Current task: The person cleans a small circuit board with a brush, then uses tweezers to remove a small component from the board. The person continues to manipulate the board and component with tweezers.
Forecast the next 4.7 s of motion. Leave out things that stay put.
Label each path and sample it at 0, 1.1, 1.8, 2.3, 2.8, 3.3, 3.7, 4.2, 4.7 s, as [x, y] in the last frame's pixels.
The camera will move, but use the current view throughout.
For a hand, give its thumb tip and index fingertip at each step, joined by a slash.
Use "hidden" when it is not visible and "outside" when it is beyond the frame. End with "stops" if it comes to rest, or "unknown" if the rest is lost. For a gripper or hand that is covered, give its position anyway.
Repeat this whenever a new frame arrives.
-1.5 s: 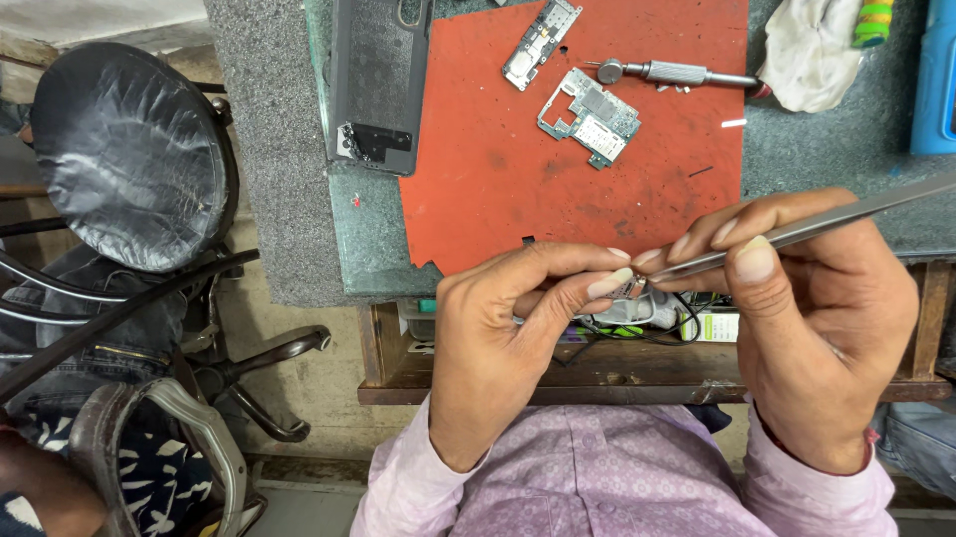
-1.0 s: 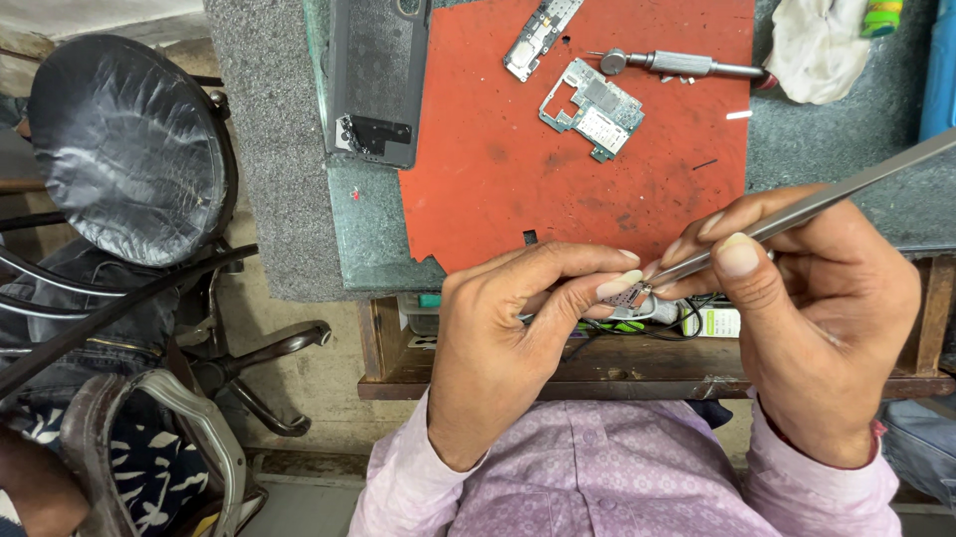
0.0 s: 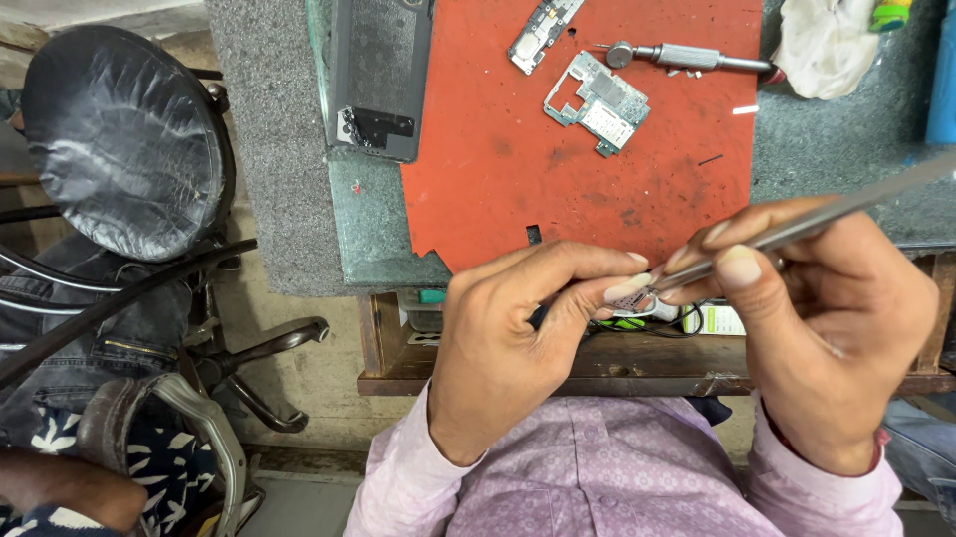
metal tweezers: [814, 221] [812, 203] [808, 301] [807, 309] [807, 332] [807, 330] [803, 346] [800, 346] [805, 194]
small circuit board with metal socket: [633, 297] [621, 293] [618, 280] stops
left hand: [613, 278]/[629, 257] [608, 271]/[618, 255] [592, 263]/[610, 234] [596, 265]/[611, 234] [598, 266]/[613, 238] [594, 264]/[613, 237] [594, 263]/[613, 236] [592, 260]/[611, 240] [595, 267]/[611, 221]
right hand: [729, 244]/[725, 231] [740, 232]/[751, 214] [744, 274]/[795, 280] [726, 276]/[799, 276] [712, 285]/[786, 282] [721, 283]/[786, 281] [712, 293]/[772, 290] [707, 294]/[780, 287] [749, 230]/[718, 228]

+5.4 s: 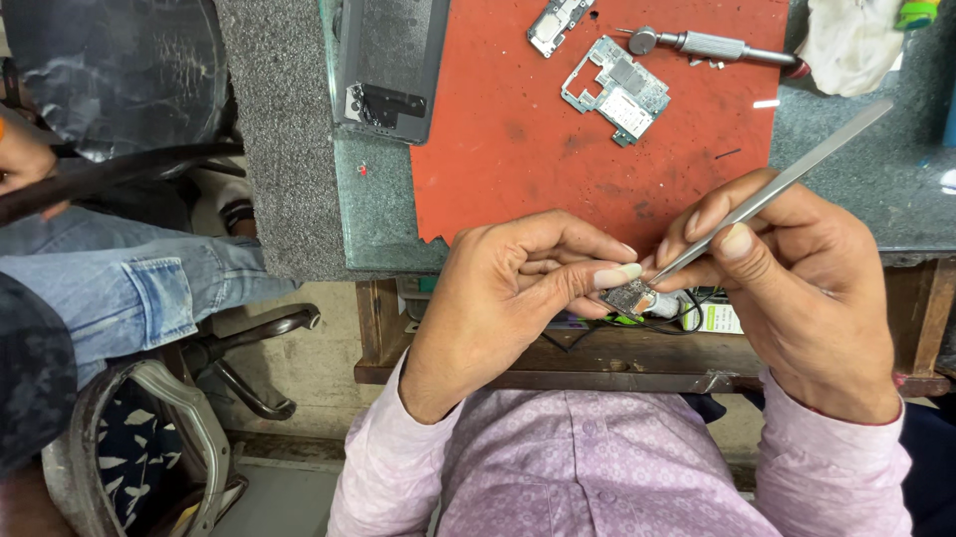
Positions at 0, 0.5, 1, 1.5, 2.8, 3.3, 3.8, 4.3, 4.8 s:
metal tweezers: [772, 191] [766, 194] [757, 196] [753, 203] [829, 307] [834, 348] [773, 393] [815, 371] [744, 360]
small circuit board with metal socket: [627, 295] [626, 301] [627, 303] [621, 299] [644, 270] [659, 272] [668, 275] [667, 270] [666, 261]
left hand: [607, 267]/[624, 252] [611, 268]/[632, 258] [612, 267]/[633, 257] [618, 265]/[634, 255] [611, 249]/[626, 230] [615, 255]/[631, 237] [619, 268]/[631, 249] [617, 268]/[633, 249] [614, 261]/[623, 244]
right hand: [726, 228]/[698, 226] [722, 231]/[695, 238] [716, 240]/[694, 244] [708, 245]/[692, 252] [749, 276]/[800, 278] [759, 293]/[828, 309] [728, 309]/[735, 272] [746, 305]/[802, 320] [703, 306]/[741, 317]

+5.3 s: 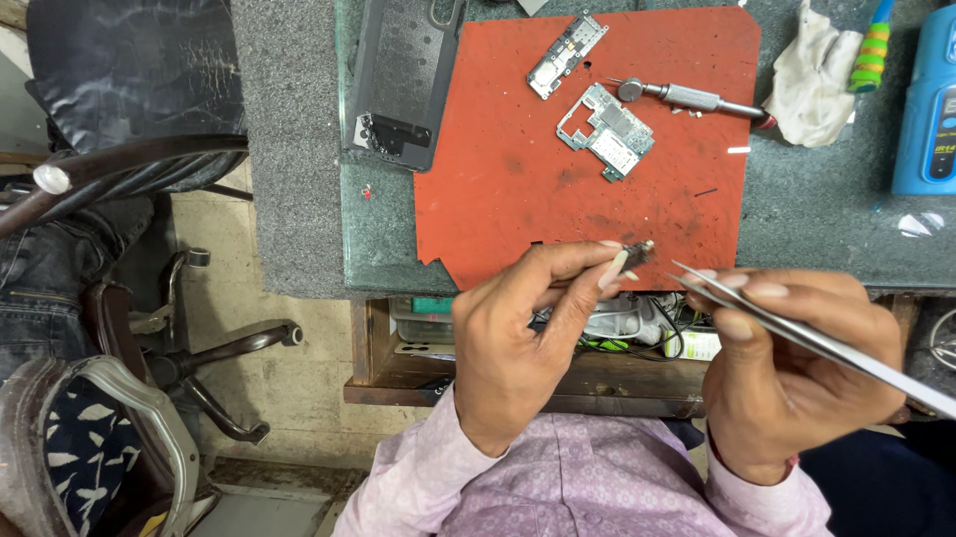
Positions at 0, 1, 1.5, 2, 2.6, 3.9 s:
metal tweezers: [816, 342] [711, 290] [706, 295] [710, 290] [714, 289] [687, 221]
small circuit board with metal socket: [635, 255] [606, 213] [608, 214] [610, 213] [609, 215] [601, 208]
left hand: [602, 272]/[602, 249] [583, 251]/[594, 216] [586, 253]/[597, 221] [588, 254]/[598, 219] [586, 250]/[596, 219] [552, 184]/[542, 172]
right hand: [734, 298]/[780, 304] [648, 244]/[672, 239] [642, 243]/[667, 238] [646, 242]/[670, 239] [647, 244]/[673, 242] [633, 210]/[639, 187]

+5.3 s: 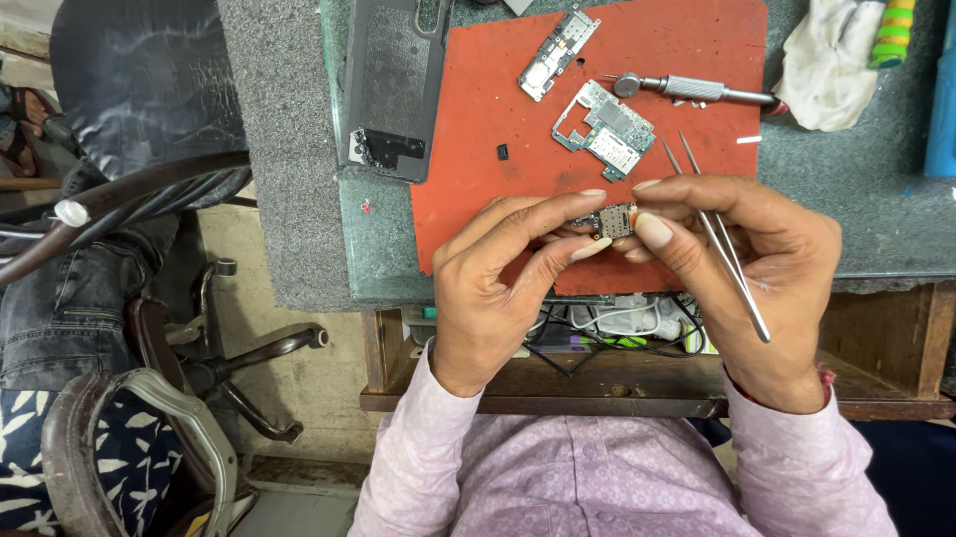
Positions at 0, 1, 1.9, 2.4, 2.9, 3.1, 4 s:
metal tweezers: [719, 236] [822, 218] [838, 206] [839, 159] [860, 161] [866, 151] [812, 195]
small circuit board with metal socket: [608, 221] [566, 203] [580, 181] [626, 130] [628, 138] [622, 129] [641, 163]
left hand: [582, 240]/[587, 192] [548, 219]/[560, 165] [574, 218]/[581, 142] [598, 159]/[621, 95] [602, 163]/[623, 67] [607, 159]/[627, 70] [618, 181]/[645, 120]
right hand: [651, 226]/[652, 190] [782, 199]/[702, 181] [773, 209]/[751, 193] [743, 167]/[777, 148] [754, 163]/[776, 159] [762, 163]/[779, 152] [718, 184]/[755, 167]

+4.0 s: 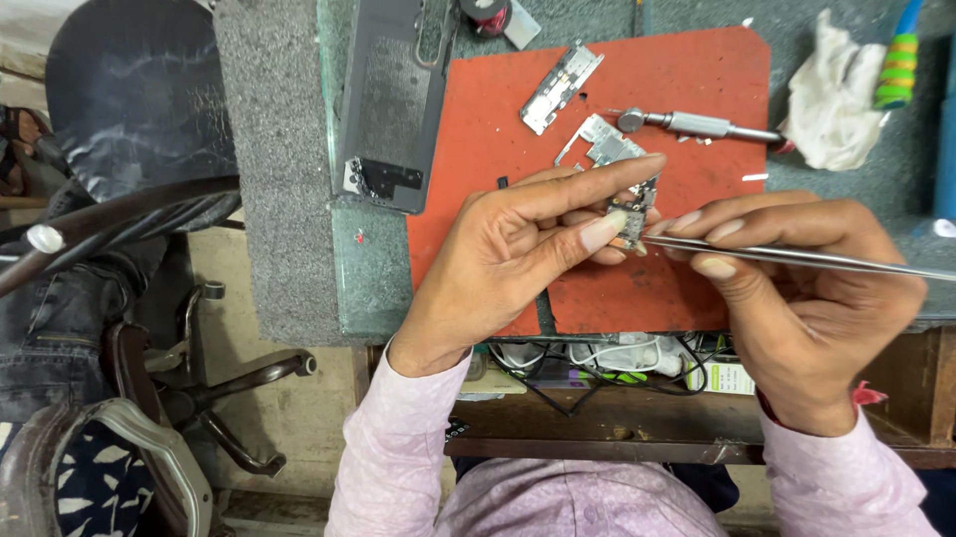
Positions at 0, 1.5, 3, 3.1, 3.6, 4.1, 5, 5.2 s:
metal tweezers: [801, 258] [824, 268] [810, 286] [809, 286] [795, 320] [774, 343] [802, 328] [798, 325]
small circuit board with metal socket: [632, 218] [632, 257] [630, 239] stops
left hand: [609, 235]/[636, 176] [631, 291]/[658, 197] [608, 236]/[639, 189] [606, 236]/[638, 189] [602, 234]/[634, 188] [605, 235]/[634, 190] stops
right hand: [708, 242]/[744, 227] [723, 245]/[755, 243] [698, 262]/[721, 254] [698, 263]/[721, 256] [688, 267]/[713, 266] [681, 273]/[702, 283] [701, 268]/[728, 272] [690, 277]/[723, 273]

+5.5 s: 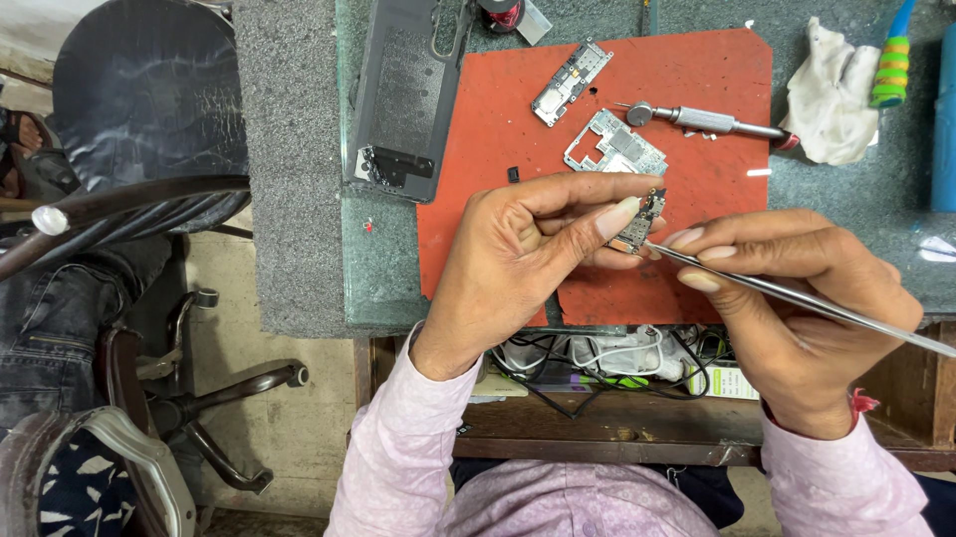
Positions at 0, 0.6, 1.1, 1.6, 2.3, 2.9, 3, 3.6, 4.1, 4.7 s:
metal tweezers: [804, 298] [798, 298] [792, 293] [790, 278] [799, 253] [835, 247] [841, 246] [886, 240] [831, 234] [797, 277]
small circuit board with metal socket: [641, 221] [637, 220] [638, 218] [643, 220] [659, 228] [606, 223] [609, 225] [620, 238] [624, 230] [632, 234]
left hand: [611, 214]/[641, 180] [610, 211]/[643, 179] [609, 211]/[641, 176] [614, 214]/[643, 175] [624, 239]/[646, 196] [602, 243]/[628, 177] [599, 250]/[624, 205] [594, 269]/[593, 246] [629, 262]/[605, 220] [632, 257]/[617, 219]
right hand: [693, 256]/[725, 251] [690, 255]/[725, 248] [693, 254]/[726, 245] [700, 247]/[741, 252] [724, 247]/[768, 245] [761, 411]/[771, 401] [774, 392]/[785, 383] [816, 247]/[840, 227] [734, 232]/[758, 204] [701, 251]/[739, 220]

